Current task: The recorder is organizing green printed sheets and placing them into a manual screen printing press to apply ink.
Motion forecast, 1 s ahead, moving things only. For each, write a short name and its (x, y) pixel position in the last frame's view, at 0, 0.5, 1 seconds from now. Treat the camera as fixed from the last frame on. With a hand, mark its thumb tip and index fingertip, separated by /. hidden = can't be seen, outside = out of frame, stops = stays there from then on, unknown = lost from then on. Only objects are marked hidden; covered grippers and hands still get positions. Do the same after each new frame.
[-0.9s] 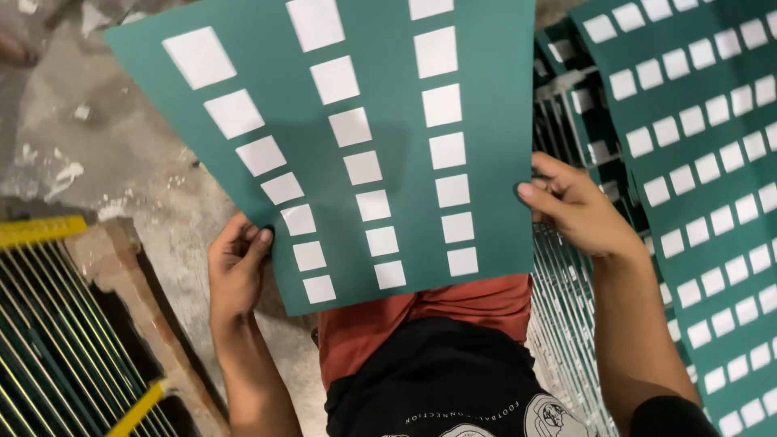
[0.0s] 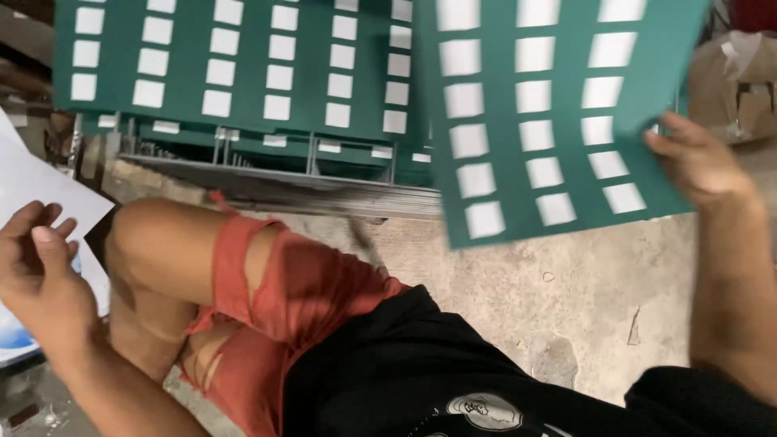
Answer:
green sheet with white squares: (540, 79) (587, 69) (618, 63)
left hand: (45, 225)/(36, 207) (66, 320)/(57, 287) (24, 392)/(38, 391)

